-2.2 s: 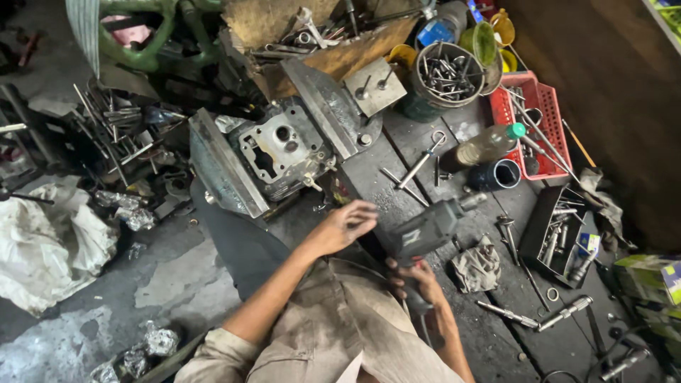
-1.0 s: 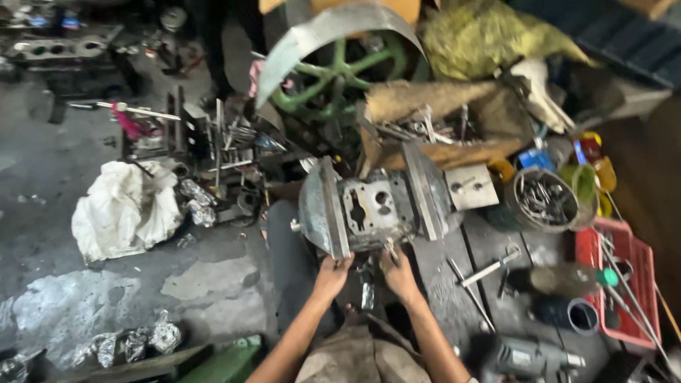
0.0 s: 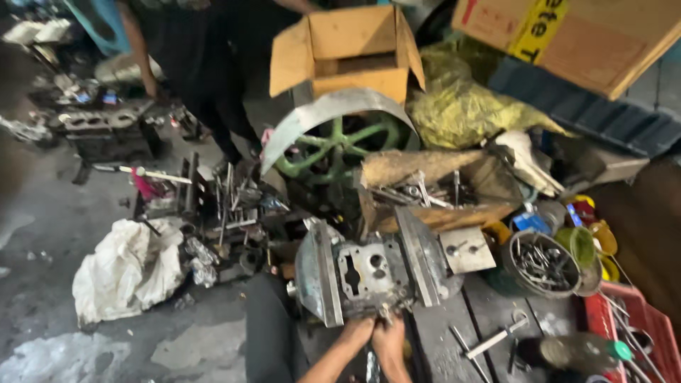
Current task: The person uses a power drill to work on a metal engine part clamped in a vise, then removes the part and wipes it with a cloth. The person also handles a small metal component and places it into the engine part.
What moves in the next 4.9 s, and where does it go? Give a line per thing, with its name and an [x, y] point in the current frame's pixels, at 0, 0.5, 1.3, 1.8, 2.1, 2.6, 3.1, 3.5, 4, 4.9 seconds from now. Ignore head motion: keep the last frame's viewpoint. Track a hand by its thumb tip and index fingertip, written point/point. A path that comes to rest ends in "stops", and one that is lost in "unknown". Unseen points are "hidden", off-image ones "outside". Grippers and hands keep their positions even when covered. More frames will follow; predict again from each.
small steel engine valve: hidden hidden hidden hidden hidden [389, 266] [402, 256] outside outside [392, 376]
metal rod with black rubber sleeve: hidden hidden [358, 363] [373, 315] [372, 297] [370, 260] [367, 214] [380, 360] [398, 382] [383, 360]
left hand: [375, 307]/[378, 313] [388, 338]/[389, 345] [375, 367]/[381, 363] [391, 326]/[389, 314] [384, 298]/[396, 274] [379, 280]/[390, 266] [374, 249]/[386, 231] outside/[405, 374] outside [389, 378]/[400, 369]
right hand: [381, 316]/[379, 312] [375, 315]/[372, 314] [416, 328]/[401, 323] [412, 308]/[396, 300] [415, 308]/[401, 294] [414, 310]/[401, 295] [417, 312]/[412, 299] [425, 342]/[419, 334] outside outside

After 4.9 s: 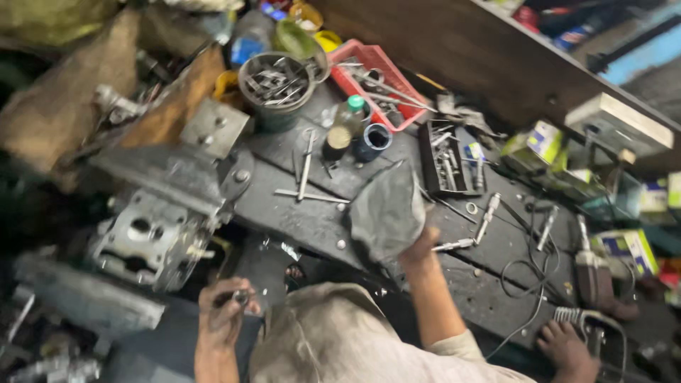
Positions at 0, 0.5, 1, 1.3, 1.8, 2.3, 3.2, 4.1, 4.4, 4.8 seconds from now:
grey cloth rag: [387, 213] [262, 304] [277, 306] [246, 248] [275, 287] [302, 175] [264, 224] [363, 202] [348, 224] [305, 284]
small steel engine valve: [242, 298] [246, 308] [206, 305] [240, 272] [248, 269] [256, 297] hidden [281, 184] [283, 141] [280, 144]
metal rod with black rubber sleeve: [222, 299] [189, 347] [151, 363] hidden hidden hidden hidden [267, 187] [274, 218] [281, 255]
left hand: [239, 304]/[244, 285] [211, 344]/[214, 322] [171, 352]/[175, 329] [229, 290]/[231, 282] [237, 310]/[215, 298] [263, 289]/[262, 276] [270, 295]/[258, 292] [279, 185]/[281, 173] [288, 139]/[285, 129] [288, 254]/[289, 252]
right hand: [417, 209]/[391, 200] [266, 289]/[242, 265] [267, 270]/[252, 266] [248, 247]/[231, 240] [253, 270]/[236, 270] [311, 174]/[295, 164] [286, 224]/[272, 214] [385, 187]/[369, 179] [395, 214]/[379, 203] [316, 248]/[319, 244]

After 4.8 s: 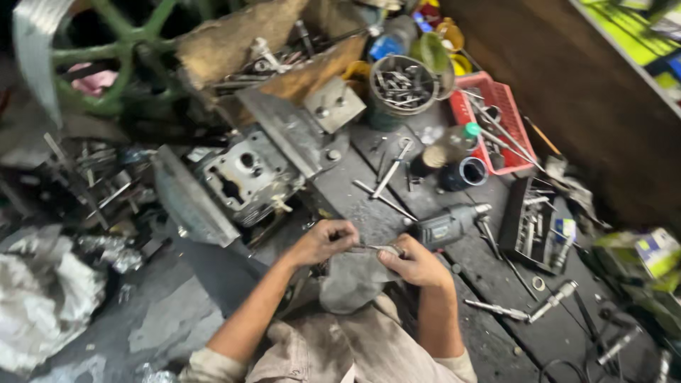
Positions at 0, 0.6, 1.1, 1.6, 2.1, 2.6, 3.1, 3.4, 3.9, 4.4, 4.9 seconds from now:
grey cloth rag: [355, 279] [265, 175] [274, 155] [258, 163] [299, 163] [311, 252] [281, 264] [335, 222] [310, 189] [281, 163] [294, 171]
metal rod with black rubber sleeve: [351, 243] [310, 259] [286, 265] [293, 268] hidden hidden hidden hidden hidden hidden hidden
left hand: [358, 244]/[359, 244] [312, 252]/[314, 241] [299, 258]/[305, 252] [306, 262]/[312, 256] [283, 279]/[293, 273] [274, 275]/[281, 264] [270, 282]/[264, 269] [234, 224]/[217, 205] [237, 212]/[230, 198] [239, 212]/[235, 205] [237, 219]/[241, 210]
right hand: [383, 254]/[386, 252] [260, 203]/[264, 190] [273, 170]/[272, 154] [291, 167]/[264, 168] [301, 156]/[257, 153] [304, 255]/[295, 250] [306, 262]/[305, 259] [311, 226]/[306, 221] [311, 188]/[320, 175] [293, 169]/[276, 161] [308, 173]/[289, 166]

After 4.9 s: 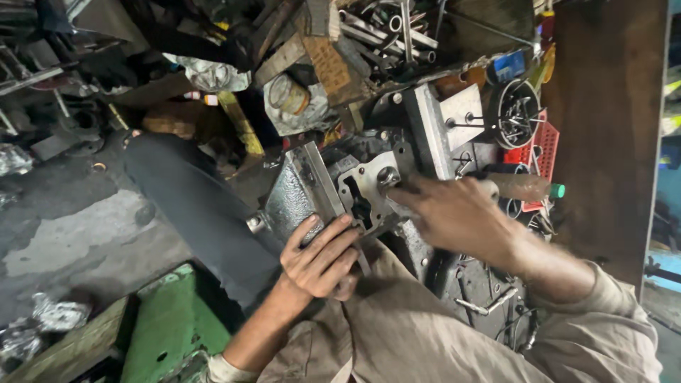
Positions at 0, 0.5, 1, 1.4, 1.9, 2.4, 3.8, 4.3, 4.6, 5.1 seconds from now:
grey cloth rag: [402, 202] [383, 252] [321, 355] [313, 298] [351, 252] [392, 278] [480, 252] [473, 237] [469, 241] [395, 196]
left hand: [348, 263]/[350, 249] [337, 272]/[334, 267] [335, 274]/[333, 273] [400, 340]/[393, 314] [311, 223]/[276, 193] [302, 201]/[268, 172] [308, 205]/[271, 183] [328, 234]/[308, 223] [333, 233]/[324, 226] [328, 236]/[321, 226]
right hand: [426, 216]/[393, 189] [420, 260]/[418, 229] [431, 355]/[405, 352] [430, 335]/[424, 319] [453, 246]/[453, 247] [462, 230]/[463, 224] [484, 196]/[505, 192] [469, 183]/[474, 180] [471, 207]/[467, 206] [459, 226]/[448, 234]

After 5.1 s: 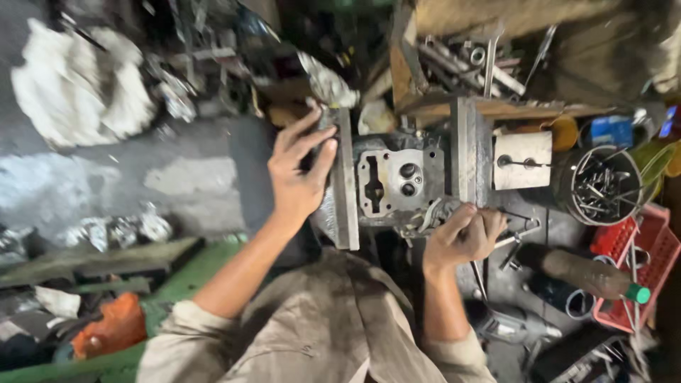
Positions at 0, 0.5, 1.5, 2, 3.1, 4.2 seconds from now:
grey cloth rag: [438, 217] [428, 168] [455, 203] [455, 203] [455, 203] hidden
metal rod with black rubber sleeve: hidden [291, 161] outside outside outside outside
left hand: [332, 146]/[329, 132] [310, 150]/[311, 131] outside outside outside outside
right hand: [472, 206]/[459, 216] [420, 227]/[424, 220] [489, 238]/[490, 228] [489, 212]/[491, 203] [491, 173]/[500, 179] [487, 183]/[498, 180]

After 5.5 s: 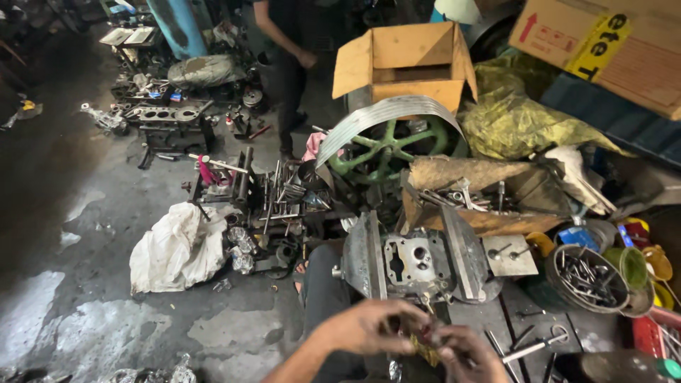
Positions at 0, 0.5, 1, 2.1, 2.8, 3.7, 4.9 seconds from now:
grey cloth rag: hidden [366, 379] outside [428, 302] outside outside outside
steel vise handle: hidden hidden hidden hidden hidden [337, 295] [377, 303]
left hand: [404, 349]/[418, 318] [394, 356]/[390, 347] [397, 371]/[398, 355] [321, 311]/[352, 298] [396, 370]/[397, 347] [364, 353]/[355, 336] [435, 370]/[446, 365]
right hand: [442, 346]/[444, 328] outside outside/[458, 371] [425, 284]/[423, 272] outside/[504, 367] [440, 293]/[431, 283] [542, 330]/[542, 331]

